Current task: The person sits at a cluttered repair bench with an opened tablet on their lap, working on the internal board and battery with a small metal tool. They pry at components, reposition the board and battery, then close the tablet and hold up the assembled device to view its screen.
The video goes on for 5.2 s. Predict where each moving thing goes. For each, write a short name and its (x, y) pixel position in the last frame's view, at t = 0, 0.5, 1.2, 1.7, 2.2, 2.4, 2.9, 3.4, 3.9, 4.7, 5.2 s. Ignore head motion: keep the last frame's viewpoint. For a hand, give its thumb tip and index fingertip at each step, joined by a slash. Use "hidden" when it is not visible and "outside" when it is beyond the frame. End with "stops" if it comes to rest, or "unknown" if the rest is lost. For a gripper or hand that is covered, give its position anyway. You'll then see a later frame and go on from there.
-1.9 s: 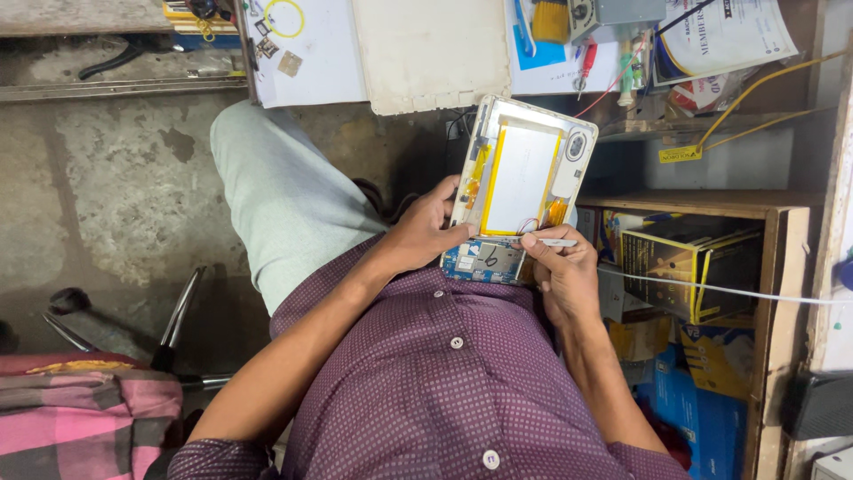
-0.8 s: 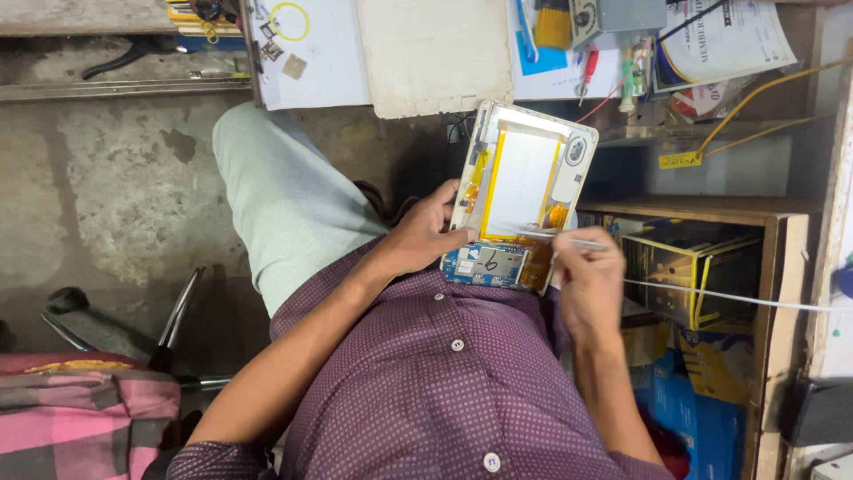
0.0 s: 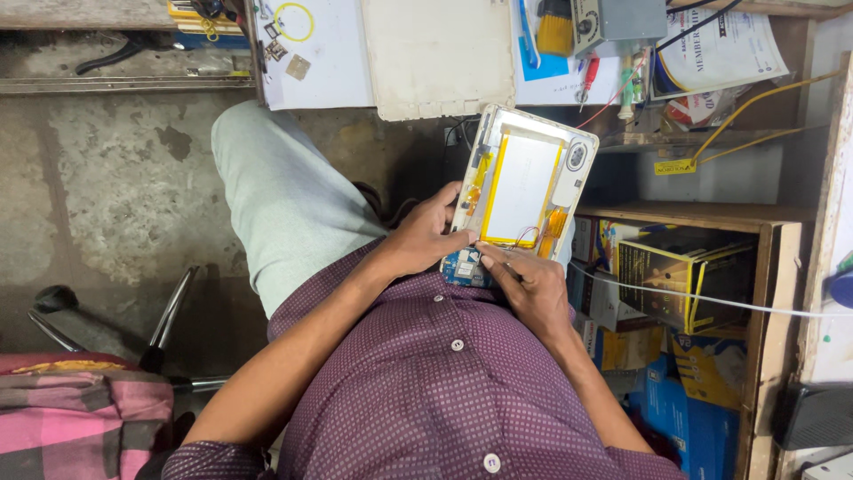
white tablet with cracked screen: (521, 197) (520, 200) (521, 198) (522, 199) (521, 199) (520, 199) (520, 200) (522, 201) (522, 203) (461, 87) (459, 58)
metal tweezers: (508, 268) (508, 270) (507, 265) (507, 260) (506, 261) (505, 261) (542, 257) (513, 247) (602, 260) (567, 168) (530, 216)
left hand: (475, 235)/(479, 191) (473, 237)/(473, 190) (472, 235)/(480, 193) (471, 238)/(477, 180) (474, 235)/(470, 169) (473, 234)/(469, 168) (468, 235)/(469, 174) (464, 237)/(468, 173) (467, 230)/(474, 183) (417, 124)/(402, 63) (421, 108)/(395, 54)
right hand: (487, 261)/(484, 243) (486, 262)/(481, 245) (482, 254)/(482, 241) (481, 251)/(483, 239) (482, 252)/(482, 240) (481, 252)/(482, 242) (509, 243)/(514, 223) (479, 243)/(488, 234) (580, 237)/(585, 224) (550, 113)/(529, 111) (526, 155)/(516, 160)

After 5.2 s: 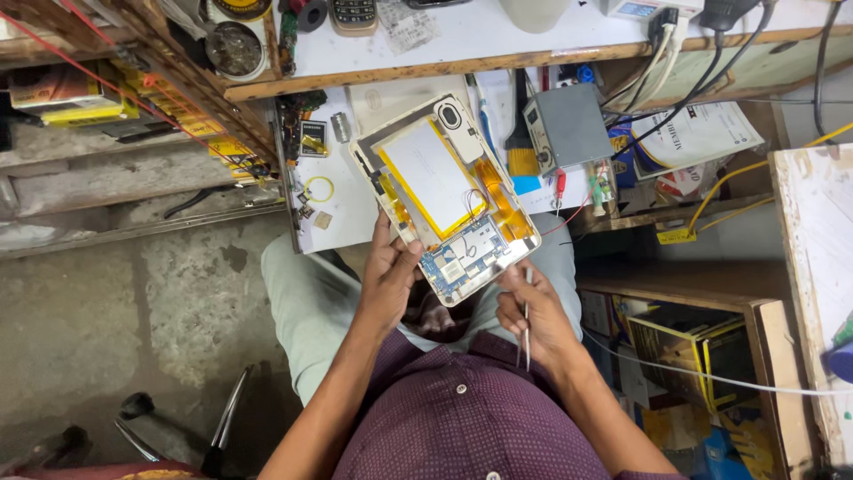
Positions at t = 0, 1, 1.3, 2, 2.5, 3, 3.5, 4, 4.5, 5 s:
white tablet with cracked screen: (446, 199) (430, 189) (425, 191) (419, 199) (465, 255) (484, 295) (493, 301) (476, 305) (476, 308) (470, 307)
metal tweezers: (526, 320) (531, 282) (533, 274) (527, 271) (586, 241) (580, 236) (526, 229) (523, 235) (563, 277) (519, 315)
left hand: (419, 243)/(397, 200) (421, 264)/(404, 226) (426, 262)/(415, 232) (345, 277)/(381, 241) (360, 299)/(411, 284) (457, 318)/(462, 288) (500, 276)/(487, 223) (492, 287)/(492, 226) stops
right hand: (514, 268)/(507, 270) (504, 241)/(497, 216) (507, 232)/(496, 217) (508, 230)/(500, 214) (552, 196)/(532, 188) (538, 210)/(514, 212) (507, 233)/(486, 232) (497, 235)/(480, 238) (535, 264)/(535, 254) (500, 300)/(508, 290)

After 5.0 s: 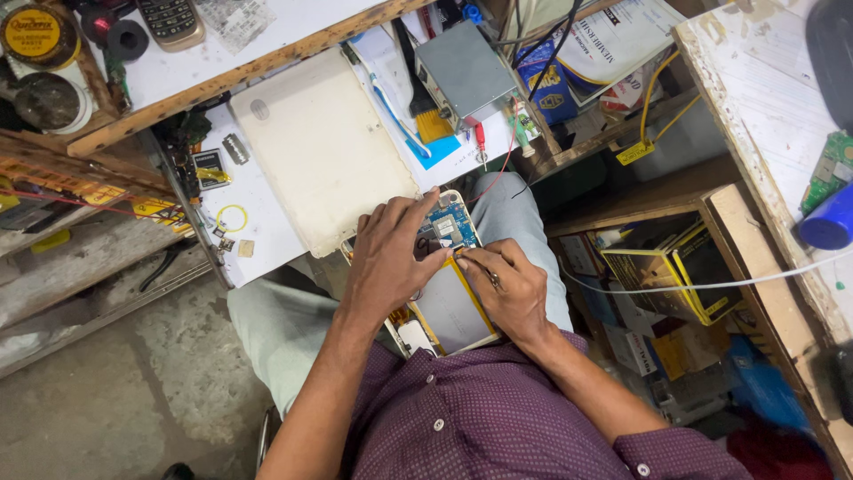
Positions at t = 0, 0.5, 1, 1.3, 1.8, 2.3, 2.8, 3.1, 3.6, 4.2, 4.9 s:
white tablet with cracked screen: (433, 280) (430, 282) (432, 282) (432, 283) (431, 284) (431, 282) (432, 283) (432, 282) (401, 259) (358, 236) (318, 276)
metal tweezers: (486, 273) (479, 272) (479, 271) (480, 271) (491, 259) (496, 258) (494, 256) (500, 255) (479, 239) (395, 179) (264, 71)
left hand: (446, 257)/(432, 190) (448, 258)/(432, 190) (449, 258)/(433, 191) (450, 258)/(435, 192) (450, 259)/(435, 192) (452, 249)/(434, 194) (454, 253)/(435, 194) (456, 240)/(438, 192) (368, 296)/(348, 259) (342, 271)/(327, 245) (306, 313)/(285, 288)
right hand: (463, 263)/(468, 251) (460, 258)/(467, 249) (460, 259)/(469, 249) (461, 259)/(469, 249) (463, 255)/(480, 242) (463, 258)/(482, 234) (470, 253)/(479, 227) (476, 244)/(465, 235) (453, 197)/(440, 200) (381, 174)/(381, 167) (299, 72)/(308, 60)

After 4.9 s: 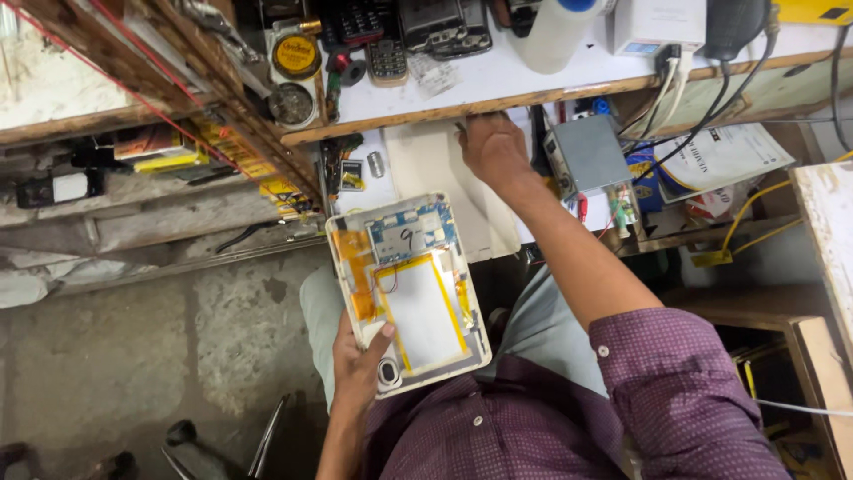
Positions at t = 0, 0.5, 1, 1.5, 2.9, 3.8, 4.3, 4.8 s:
white tablet with cracked screen: (408, 295) (437, 235) (455, 244) (466, 263) (462, 272) (435, 278) (427, 274) (408, 261)
metal tweezers: (461, 131) (482, 139) stops
left hand: (390, 325)/(376, 296) (426, 273)/(407, 246) (422, 250)/(415, 228) (427, 219)/(413, 198) (308, 289)/(345, 217) (392, 314)/(415, 318) (393, 318)/(411, 319) (410, 331)/(405, 307)
right hand: (451, 124)/(461, 116) (532, 278)/(515, 256) (518, 295)/(512, 259) (525, 311)/(523, 276) (539, 304)/(545, 294) (510, 233)/(480, 233) (507, 226)/(475, 227) (574, 288)/(586, 263)

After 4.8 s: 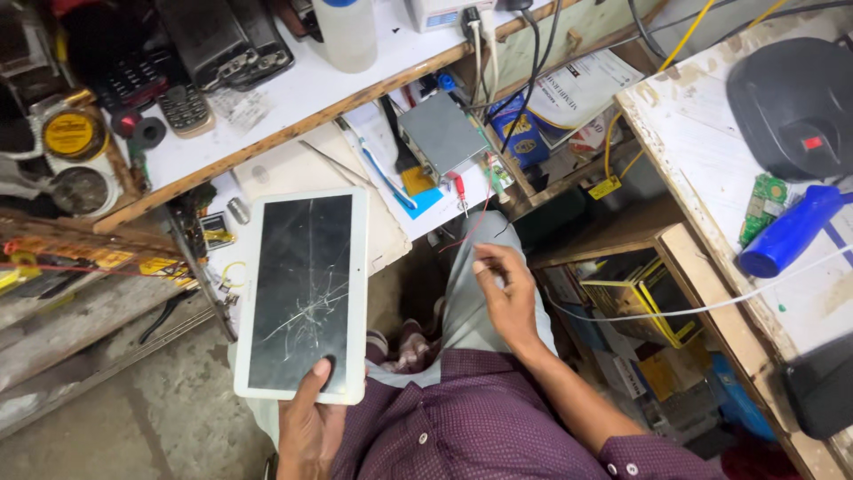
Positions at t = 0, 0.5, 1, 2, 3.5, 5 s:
white tablet with cracked screen: (303, 296) (297, 294) (297, 292) (300, 292) (337, 287) (237, 346)
white charging cable: (493, 69) (493, 69) (493, 69) (504, 90) (496, 212) (467, 318)
white pull-out bench tray: (340, 200) (337, 187) (327, 164) stops
left hand: (323, 366)/(317, 341) (327, 361)/(297, 334) (330, 358)/(301, 331) (336, 354)/(308, 327) (348, 376)/(338, 338) (269, 415)/(275, 381)
right hand: (469, 265)/(471, 238) (432, 257)/(445, 204) (452, 186)/(455, 172) (497, 111)/(505, 104) (497, 198)/(490, 207) (467, 255)/(451, 250)

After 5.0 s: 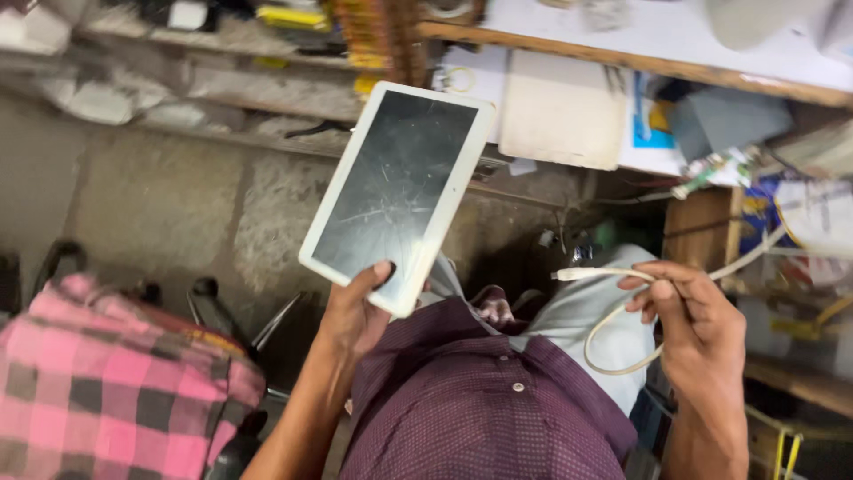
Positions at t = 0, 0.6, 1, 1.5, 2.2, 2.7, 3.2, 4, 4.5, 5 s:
white tablet with cracked screen: (397, 197) (371, 204) (395, 215) (407, 217) (392, 217) (410, 212) (472, 198) (507, 187) stops
white charging cable: (626, 333) (549, 212) (567, 241) (574, 249) (580, 240) (581, 236) stops
left hand: (385, 268)/(397, 246) (360, 253)/(380, 247) (380, 263)/(402, 254) (391, 264)/(409, 260) (403, 273)/(412, 255) (423, 276)/(423, 254) (468, 274)/(466, 248) (502, 244)/(501, 226) (501, 243)/(500, 214) (500, 245)/(497, 219)
right hand: (653, 281)/(640, 266) (454, 252)/(441, 232) (438, 274)/(432, 256) (437, 280)/(434, 264) (454, 289)/(452, 274) (473, 292)/(472, 280) (506, 304)/(518, 273) (632, 301)/(638, 289) (639, 295)/(636, 299) (639, 299)/(634, 302)

